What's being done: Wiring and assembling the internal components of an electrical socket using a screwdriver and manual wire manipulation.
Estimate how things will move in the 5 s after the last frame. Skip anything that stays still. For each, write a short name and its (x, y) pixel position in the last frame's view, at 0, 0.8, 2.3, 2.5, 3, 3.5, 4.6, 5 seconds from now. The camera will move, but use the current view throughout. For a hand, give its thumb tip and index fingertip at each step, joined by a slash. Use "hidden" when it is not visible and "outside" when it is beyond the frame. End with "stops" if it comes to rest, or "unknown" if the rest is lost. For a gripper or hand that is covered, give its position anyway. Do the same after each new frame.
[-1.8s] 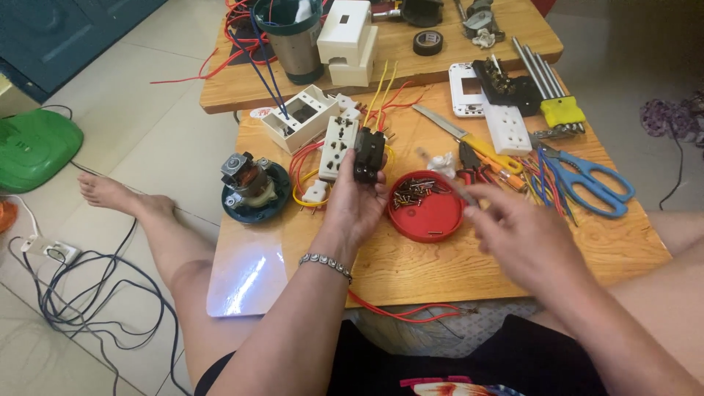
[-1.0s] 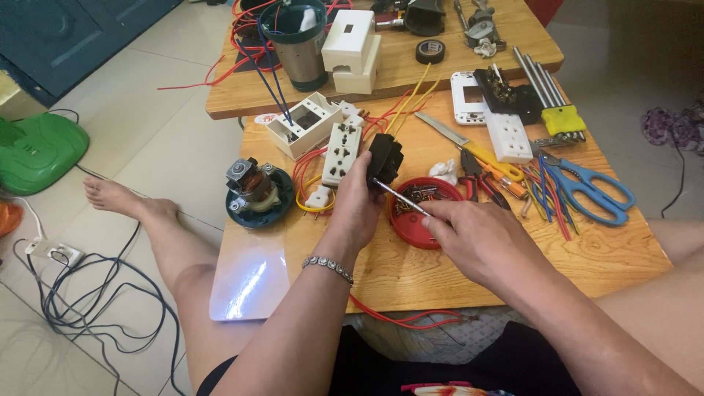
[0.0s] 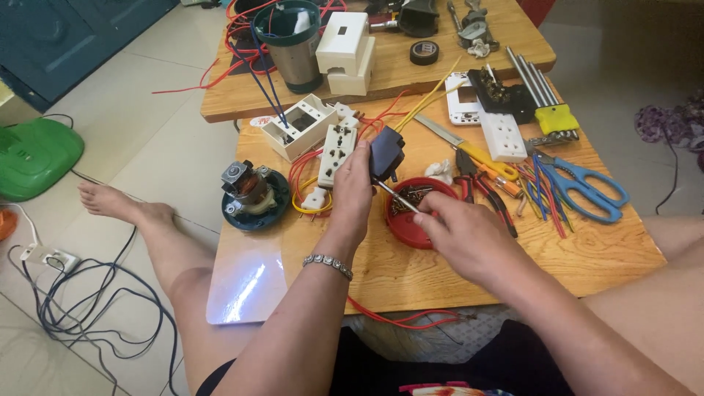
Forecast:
black electrical switch block with yellow wires: (385, 153) (385, 157) (391, 159) (385, 156) (328, 134) (338, 119) (348, 142) (353, 146)
yellow and red screwdriver: (414, 209) (451, 253) (469, 281) (463, 276) (388, 263) (421, 223) (445, 222) (446, 227)
left hand: (364, 139)/(383, 150) (383, 145)/(377, 145) (379, 142)/(381, 147) (379, 140)/(371, 142) (320, 116)/(313, 120) (308, 112)/(334, 115) (312, 140)/(350, 139) (308, 142)/(346, 132)
right hand: (425, 224)/(420, 225) (422, 223)/(414, 235) (418, 221)/(413, 235) (406, 224)/(407, 230) (405, 302)/(399, 245) (420, 257)/(432, 215) (461, 250)/(467, 229) (462, 252)/(463, 239)

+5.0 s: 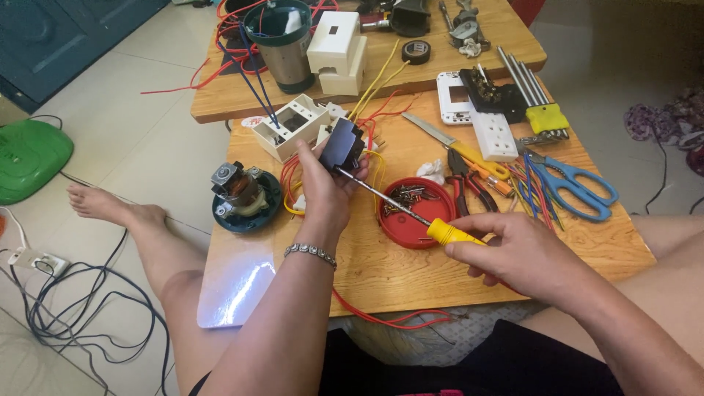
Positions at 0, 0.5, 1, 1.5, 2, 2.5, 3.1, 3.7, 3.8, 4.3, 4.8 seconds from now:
yellow and red screwdriver: (436, 228) (435, 228) (434, 227) (432, 231) (428, 234) stops
left hand: (298, 143)/(336, 134) (305, 137)/(342, 134) (299, 141)/(334, 135) (311, 137)/(337, 134) (319, 136)/(339, 134) (316, 140)/(334, 136) (312, 137)/(331, 136) (313, 136)/(334, 134) (314, 136)/(334, 136) stops
right hand: (451, 251)/(452, 239) (463, 225)/(443, 234) (458, 242)/(447, 250) (459, 239)/(443, 256) (451, 249)/(441, 243) (461, 247)/(444, 241) (443, 260)/(435, 245) (454, 243)/(437, 261) (457, 241)/(435, 255) (456, 248)/(437, 246) (463, 238)/(434, 254)

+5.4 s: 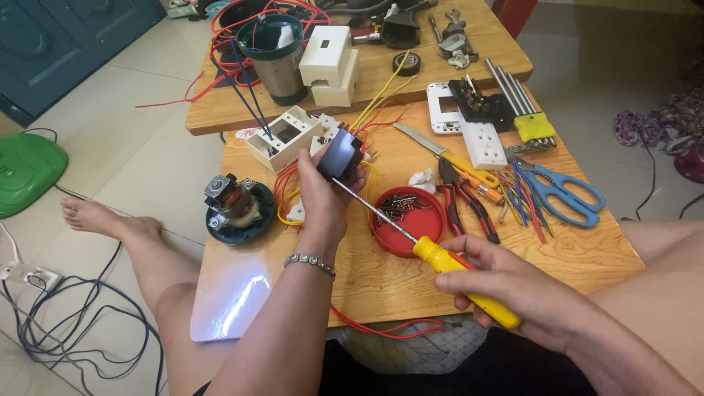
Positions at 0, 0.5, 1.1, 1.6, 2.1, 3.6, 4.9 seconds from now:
black electrical switch block with yellow wires: (341, 156) (341, 156) (338, 155) (334, 154) (329, 149) (328, 140) (338, 143)
left hand: (303, 150)/(335, 139) (299, 152)/(334, 141) (296, 151)/(333, 140) (301, 148)/(327, 144) (297, 149)/(332, 144) (289, 135)/(323, 130) (304, 134)/(337, 135)
right hand: (445, 281)/(433, 256) (449, 278)/(441, 255) (448, 266)/(435, 264) (445, 261)/(428, 258) (441, 264)/(426, 260) (436, 258)/(433, 258) (436, 272)/(423, 260)

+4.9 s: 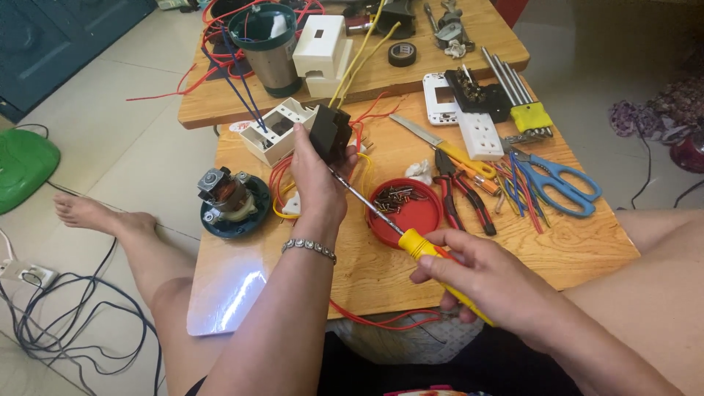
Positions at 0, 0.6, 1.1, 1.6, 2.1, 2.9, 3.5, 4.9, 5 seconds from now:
black electrical switch block with yellow wires: (330, 133) (328, 140) (330, 143) (333, 146) (331, 147) (332, 148) (327, 143) (335, 151) (334, 149)
yellow and red screwdriver: (409, 240) (406, 237) (407, 242) (400, 253) (396, 256) (400, 252) (404, 248) (411, 251) (411, 249)
left hand: (295, 125)/(328, 126) (297, 132)/(327, 133) (299, 133)/(326, 135) (304, 135)/(330, 136) (300, 137)/(326, 139) (304, 138)/(329, 141) stops
right hand: (429, 261)/(416, 250) (444, 240)/(413, 254) (448, 244)/(416, 255) (418, 282)/(410, 277) (414, 279)/(402, 265) (432, 260)/(405, 271) (432, 251)/(409, 272) (435, 252)/(418, 275) (447, 249)/(421, 271)

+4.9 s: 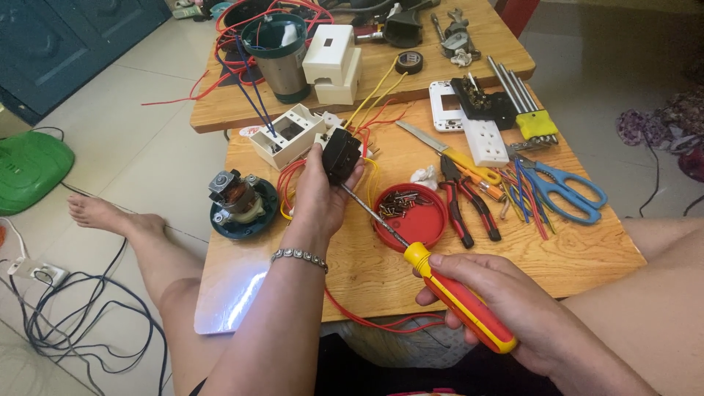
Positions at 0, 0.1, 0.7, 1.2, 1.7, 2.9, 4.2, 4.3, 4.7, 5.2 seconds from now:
right hand: (440, 255)/(422, 278) (451, 252)/(426, 275) (429, 280)/(418, 286) (433, 273)/(433, 260) (431, 271)/(422, 273) (427, 284)/(424, 271) (441, 260)/(421, 278) (441, 266)/(422, 277) (439, 265)/(419, 279) (444, 257)/(419, 275)

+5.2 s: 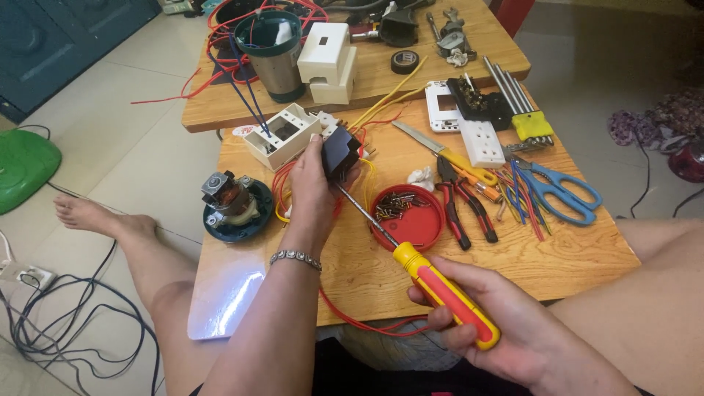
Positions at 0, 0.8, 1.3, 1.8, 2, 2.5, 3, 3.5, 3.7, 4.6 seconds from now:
right hand: (441, 261)/(416, 278) (425, 259)/(404, 262) (427, 265)/(412, 263) (434, 261)/(412, 268) (441, 257)/(419, 271) (426, 263)/(404, 264) (440, 254)/(396, 260) (417, 273)/(408, 270) (427, 261)/(397, 272) (417, 289)/(418, 252)

